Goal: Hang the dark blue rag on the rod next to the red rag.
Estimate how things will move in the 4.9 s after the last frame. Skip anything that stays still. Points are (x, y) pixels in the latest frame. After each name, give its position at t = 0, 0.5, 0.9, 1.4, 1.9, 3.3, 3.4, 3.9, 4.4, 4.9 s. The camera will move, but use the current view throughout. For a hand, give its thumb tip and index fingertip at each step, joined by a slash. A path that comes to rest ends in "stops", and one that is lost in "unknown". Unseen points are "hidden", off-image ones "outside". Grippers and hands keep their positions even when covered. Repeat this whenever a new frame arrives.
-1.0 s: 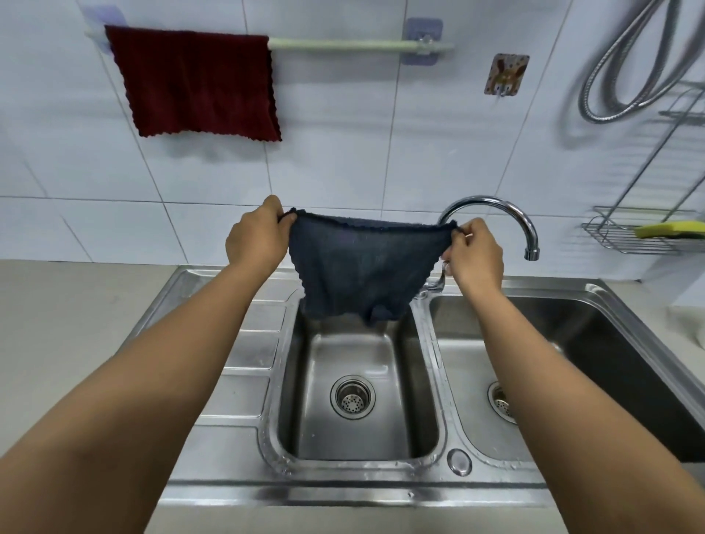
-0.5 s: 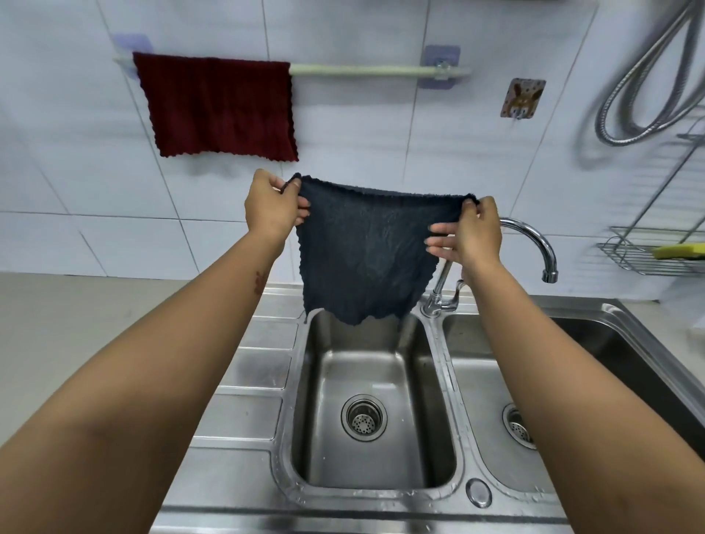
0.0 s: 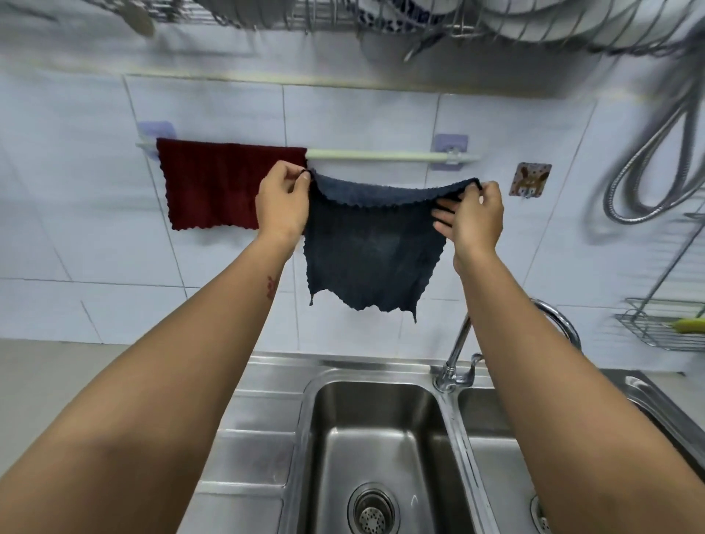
dark blue rag: (374, 242) (371, 169) (370, 196) (372, 194) stops
left hand: (303, 170)/(309, 174) (324, 114)/(318, 89) (334, 140)/(323, 143) (340, 148)/(328, 145) (335, 147)/(324, 146) (332, 220)/(336, 246) (334, 215)/(341, 237) (334, 216)/(330, 215) (323, 207)/(319, 206) (307, 217)/(306, 212)
right hand: (473, 184)/(463, 190) (443, 109)/(437, 102) (409, 137)/(420, 150) (416, 143)/(424, 144) (421, 141)/(426, 147) (419, 195)/(440, 205) (419, 198)/(432, 209) (430, 211)/(442, 223) (441, 212)/(444, 216) (444, 215)/(451, 223)

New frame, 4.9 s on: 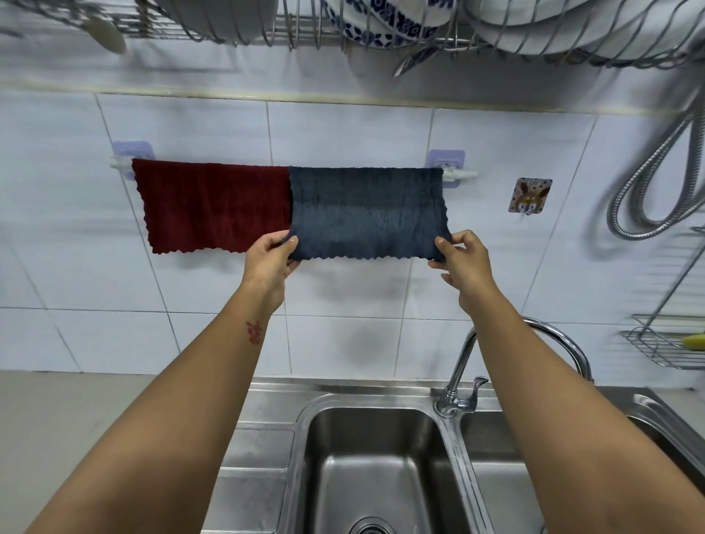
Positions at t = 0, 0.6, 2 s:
left hand: (295, 242)/(295, 236) (282, 240)/(284, 239) (281, 242)/(282, 247)

